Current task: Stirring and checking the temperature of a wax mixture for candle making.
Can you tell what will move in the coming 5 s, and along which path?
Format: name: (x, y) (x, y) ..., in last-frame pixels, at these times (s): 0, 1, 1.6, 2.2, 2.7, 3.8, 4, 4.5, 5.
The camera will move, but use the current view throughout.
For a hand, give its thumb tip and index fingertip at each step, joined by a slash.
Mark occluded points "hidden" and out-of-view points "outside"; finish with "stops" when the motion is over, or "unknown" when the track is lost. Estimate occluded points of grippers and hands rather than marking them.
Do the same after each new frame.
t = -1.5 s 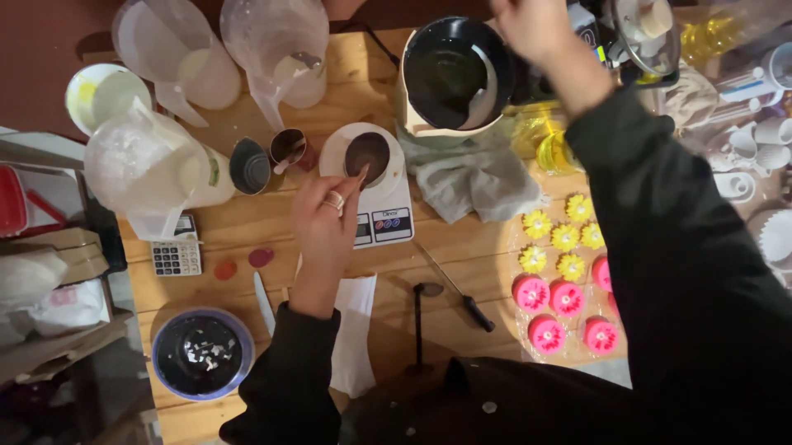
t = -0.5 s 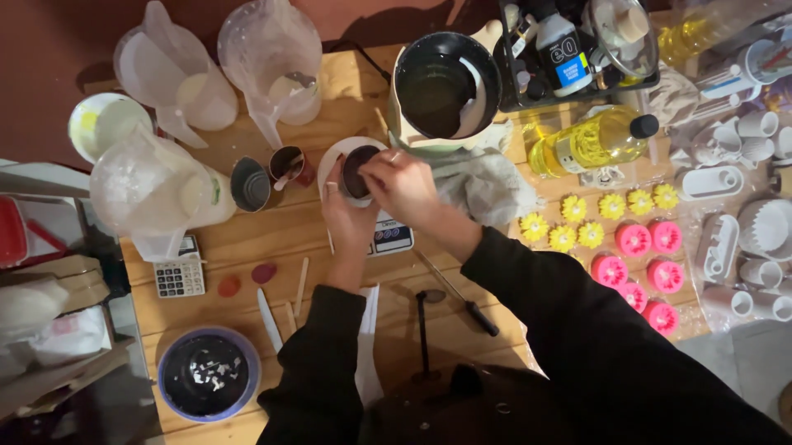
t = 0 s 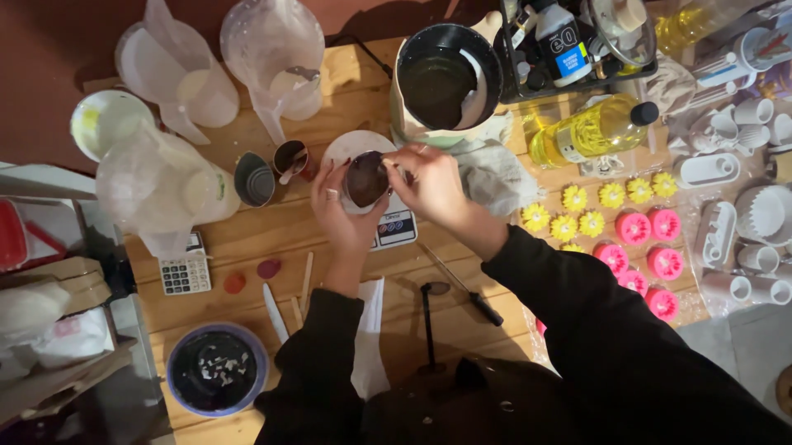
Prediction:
small metal cup of dark wax: (366, 179) (409, 376) (432, 414) (434, 413) (430, 412) (424, 405) stops
wooden stirring stick: (381, 169) (421, 356) (445, 402) (446, 423) hidden (450, 414) (450, 412) (452, 408) (443, 414)
left hand: (383, 194)/(348, 166) (420, 380)/(393, 347) (439, 426)/(420, 389) outside/(390, 409) (436, 432)/(419, 379) outside/(376, 414) outside/(379, 419) outside/(378, 420) (365, 440)/(371, 433)
right hand: (385, 171)/(384, 163) (446, 381)/(453, 368) (464, 411)/(467, 403) (455, 428)/(453, 415) (448, 420)/(448, 411) (456, 421)/(456, 410) (440, 431)/(441, 420) (455, 417)/(456, 408) (447, 422)/(447, 413)

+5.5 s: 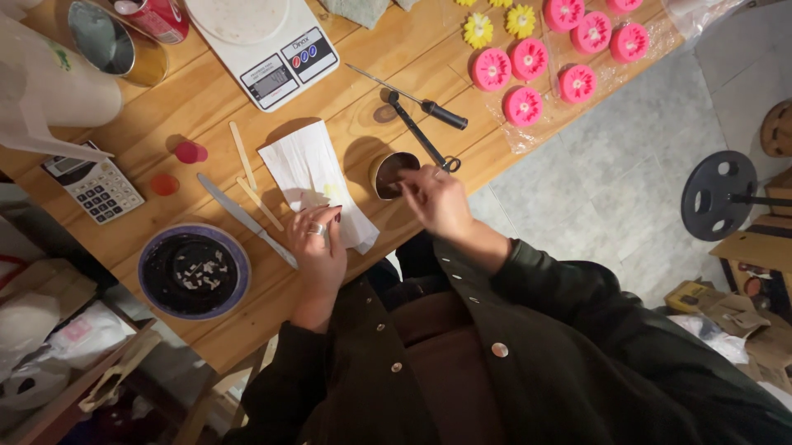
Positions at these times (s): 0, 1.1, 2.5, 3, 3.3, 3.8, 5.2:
wooden stirring stick: (397, 185) (408, 175) (397, 176) (407, 174) (393, 195) (394, 170) (394, 170)
black digital probe thermometer: (432, 109) (481, 184) (365, 161) (362, 172) (368, 170) (386, 162) (397, 225)
white paper towel: (313, 179) (313, 179) (313, 179) (313, 179) (313, 179) (313, 179) (311, 208)
left hand: (334, 218)/(339, 209) (368, 205)/(364, 186) (359, 168)/(350, 115) (348, 161)/(350, 133) (357, 158)/(358, 134) (375, 158)/(379, 127) (329, 257)/(337, 263)
right hand: (402, 189)/(400, 176) (476, 184)/(482, 169) (415, 183)/(416, 176) (411, 188)/(409, 180) (401, 209)/(400, 203) (416, 187)/(422, 149) (412, 211)/(400, 198)

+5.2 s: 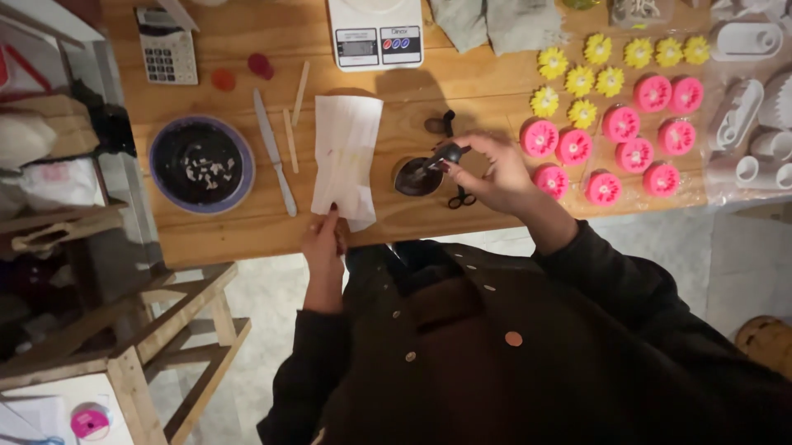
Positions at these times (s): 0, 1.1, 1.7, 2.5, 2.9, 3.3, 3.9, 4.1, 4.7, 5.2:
small metal cup of dark wax: (417, 177) (417, 177) (417, 177) (414, 175) (413, 174) (412, 174) (388, 160) (358, 163) (349, 171) (373, 170)
wooden stirring stick: (423, 169) hidden hidden hidden hidden hidden (407, 150) (374, 152) (363, 162) (379, 158)
black digital probe thermometer: (442, 157) (437, 153) (441, 158) (442, 158) (442, 158) (443, 159) (435, 151) (407, 149) (388, 159) (389, 132)
white paper towel: (345, 158) (329, 149) (312, 148) (379, 149) stops
left hand: (333, 211)/(337, 222) (303, 190)/(274, 178) (335, 204)/(342, 175) (425, 196)/(401, 146) (427, 192)/(399, 141) (429, 191)/(405, 144) (409, 177)/(362, 118) (378, 181)/(325, 123) (368, 186)/(317, 137) (376, 176)/(358, 124)
right hand: (448, 169)/(446, 151) (443, 161)/(443, 147) (444, 166)/(444, 149) (448, 170)/(447, 148) (448, 170)/(448, 149) (448, 170)/(446, 150) (443, 163)/(441, 139) (420, 160)/(418, 139) (404, 170)/(397, 149) (392, 146)/(395, 122)

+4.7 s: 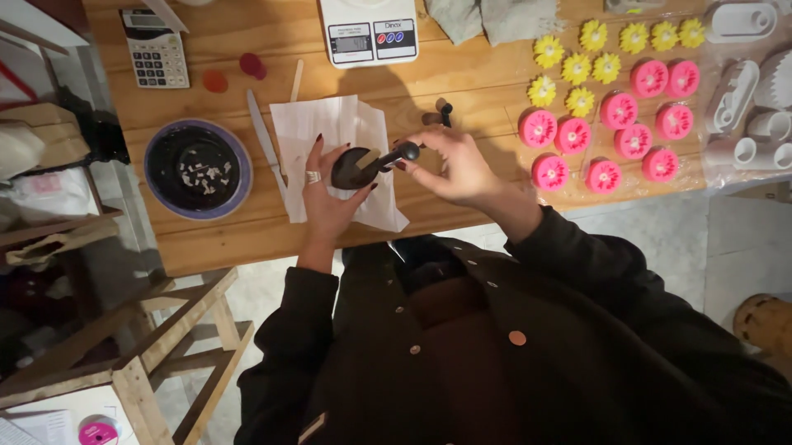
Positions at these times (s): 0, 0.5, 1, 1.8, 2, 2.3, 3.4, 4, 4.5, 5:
small metal cup of dark wax: (354, 169) (380, 165) (387, 161) stops
wooden stirring stick: (368, 159) (385, 155) (405, 150) (405, 161) (394, 170) (392, 174) (384, 170) (378, 180) (389, 165) (398, 166)
black digital probe thermometer: (394, 156) (394, 129) (378, 105) (378, 103) (380, 103) (384, 103) (377, 98) stops
left hand: (374, 184)/(320, 136) (381, 173)/(362, 122) (371, 104)/(383, 91) (371, 128)/(382, 61) (372, 126)/(383, 61) (374, 126)/(389, 59) (368, 124)/(382, 53) stops
right hand: (410, 166)/(402, 145) (397, 142)/(399, 119) (404, 130)/(413, 106) (407, 167)/(409, 163) (397, 181)/(398, 173) (392, 180)/(395, 176) (390, 174)/(391, 168) (383, 186)/(384, 177) (394, 174)/(395, 168) (399, 175)/(401, 166)

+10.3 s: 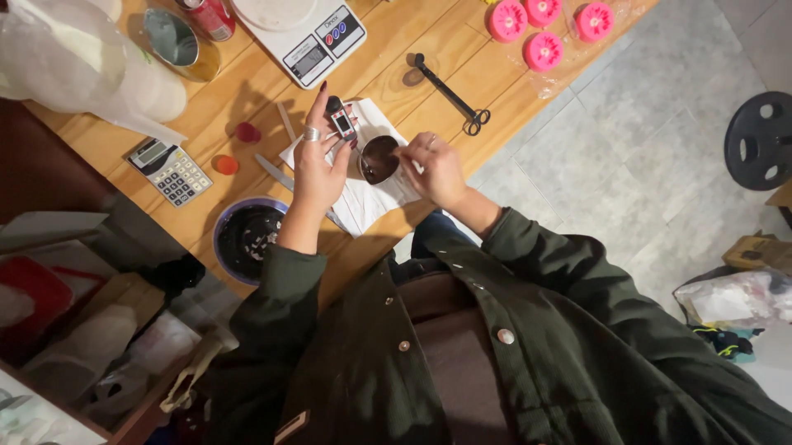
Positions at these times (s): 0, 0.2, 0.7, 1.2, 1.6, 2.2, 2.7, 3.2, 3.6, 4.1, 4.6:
black digital probe thermometer: (342, 122) (343, 119) (360, 99) (367, 95) (364, 95) (341, 103) (345, 109) stops
left hand: (346, 143)/(321, 87) (348, 141)/(324, 85) (366, 122)/(341, 61) (377, 121)/(352, 67) (372, 117)/(356, 75) (362, 120)/(323, 63) (362, 131)/(325, 68) stops
right hand: (398, 158)/(396, 154) (393, 147)/(391, 143) (398, 144)/(399, 140) (396, 137)/(399, 110) (393, 145)/(391, 127) (405, 157)/(400, 145) (394, 163)/(387, 156) (397, 158)/(389, 151) stops

